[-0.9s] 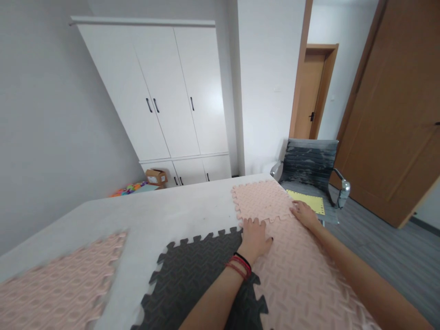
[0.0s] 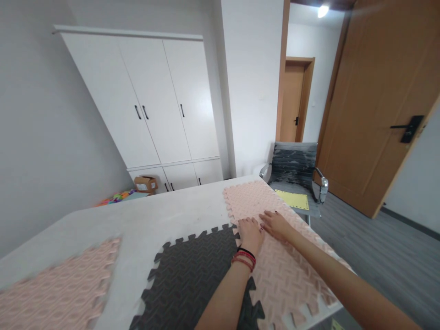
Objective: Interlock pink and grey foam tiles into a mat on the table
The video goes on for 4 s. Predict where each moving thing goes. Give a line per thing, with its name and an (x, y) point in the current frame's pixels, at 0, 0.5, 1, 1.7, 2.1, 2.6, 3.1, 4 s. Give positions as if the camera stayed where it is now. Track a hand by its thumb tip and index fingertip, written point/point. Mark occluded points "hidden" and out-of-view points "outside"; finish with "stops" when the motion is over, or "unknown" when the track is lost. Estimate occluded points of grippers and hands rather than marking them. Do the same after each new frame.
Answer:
pink foam tile: (60, 286) (60, 286) (60, 286) (60, 286) outside (155, 203) (205, 215) (199, 213)
left hand: (262, 229)/(255, 222) (260, 230)/(253, 222) (261, 232)/(253, 223) (118, 294)/(108, 302) outside (131, 240)/(129, 238) (172, 243)/(168, 238) (168, 243)/(165, 239)
right hand: (261, 224)/(259, 217) (271, 219)/(269, 211) stops

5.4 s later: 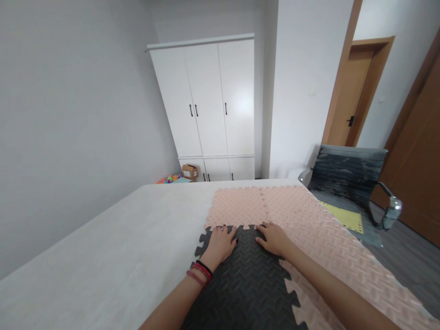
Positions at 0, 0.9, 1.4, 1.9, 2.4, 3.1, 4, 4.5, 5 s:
left hand: (238, 241)/(236, 228) (229, 231)/(227, 221) (226, 206)/(222, 201) (262, 197)/(260, 192) (263, 194)/(261, 188) (263, 195)/(261, 190) (263, 200)/(261, 193) (265, 207)/(263, 198) (266, 211)/(263, 201)
right hand: (257, 238)/(256, 228) (278, 212)/(276, 204) (318, 207)/(318, 203) stops

